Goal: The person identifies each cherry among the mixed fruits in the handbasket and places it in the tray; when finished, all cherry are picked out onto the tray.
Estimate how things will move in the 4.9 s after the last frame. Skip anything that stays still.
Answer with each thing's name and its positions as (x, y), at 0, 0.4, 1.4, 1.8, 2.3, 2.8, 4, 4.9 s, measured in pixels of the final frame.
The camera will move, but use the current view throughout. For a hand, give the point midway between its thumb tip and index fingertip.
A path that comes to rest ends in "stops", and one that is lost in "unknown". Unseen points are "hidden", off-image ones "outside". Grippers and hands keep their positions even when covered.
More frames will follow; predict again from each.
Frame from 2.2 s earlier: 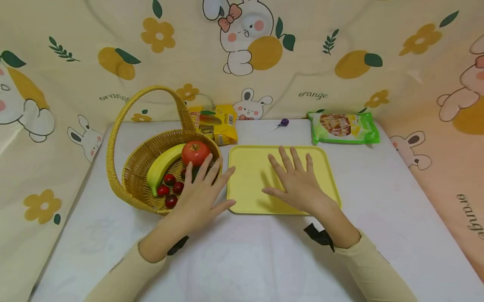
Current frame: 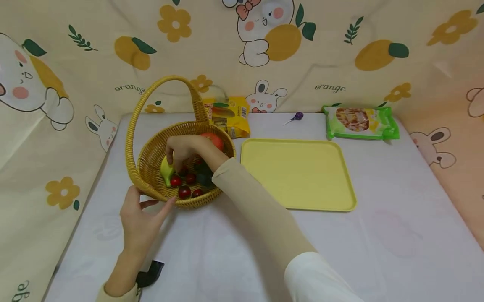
dark red cherry: (182, 171) (181, 172) (249, 129) (251, 144) (252, 147) stops
right hand: (177, 168) (180, 172) (250, 131) (255, 145) (256, 147) (256, 145) (177, 181) (177, 180)

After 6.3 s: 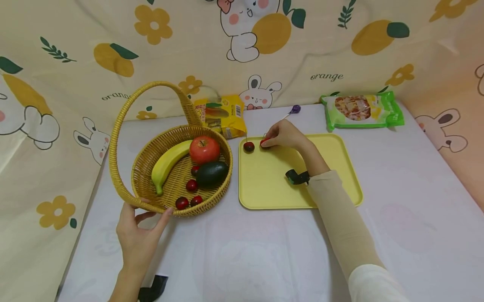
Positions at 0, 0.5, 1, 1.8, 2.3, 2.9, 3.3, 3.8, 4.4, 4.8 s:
dark red cherry: (181, 203) (181, 203) (181, 203) (181, 203) (182, 204) (172, 187) (223, 135) (283, 128) (291, 131) (290, 137)

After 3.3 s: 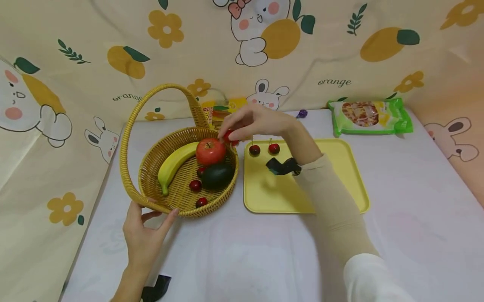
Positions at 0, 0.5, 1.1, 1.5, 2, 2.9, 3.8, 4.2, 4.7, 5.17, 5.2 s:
dark red cherry: (231, 138) (290, 132) (298, 135) (296, 141) (297, 146) hidden (298, 150) stops
dark red cherry: (201, 203) (201, 203) (201, 203) (201, 203) (201, 203) (201, 203) (201, 203) (200, 201) (191, 197) (258, 119) (265, 118)
right hand: (230, 139) (289, 129) (300, 134) (298, 142) (298, 147) (228, 146) (193, 205) (198, 205) (192, 197) (257, 123) (264, 123)

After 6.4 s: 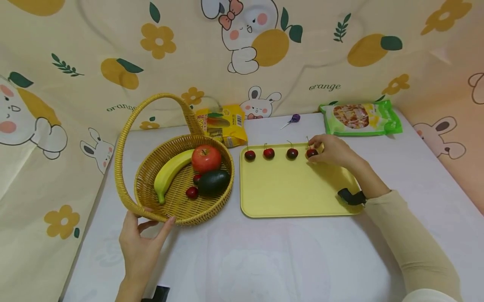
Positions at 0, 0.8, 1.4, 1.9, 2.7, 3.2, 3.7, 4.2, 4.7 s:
dark red cherry: (197, 180) (197, 180) (197, 180) (185, 201) (173, 159) (242, 146) (261, 168) (256, 175) (255, 180)
right hand: (310, 150) (169, 169) (172, 184) (191, 200) (179, 161) (242, 140) (259, 163) (260, 176) (258, 182)

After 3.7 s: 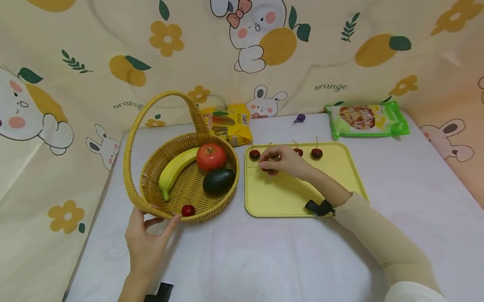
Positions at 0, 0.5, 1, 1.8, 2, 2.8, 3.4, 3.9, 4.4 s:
dark red cherry: (267, 167) (262, 174) (260, 179) stops
dark red cherry: (188, 211) (188, 211) (188, 211) (188, 211) (188, 211) (188, 211) (187, 211) (212, 153) (281, 172)
right hand: (264, 163) (266, 175) (263, 181) (257, 168) (221, 166) (182, 205) (190, 212) (213, 161) (282, 175)

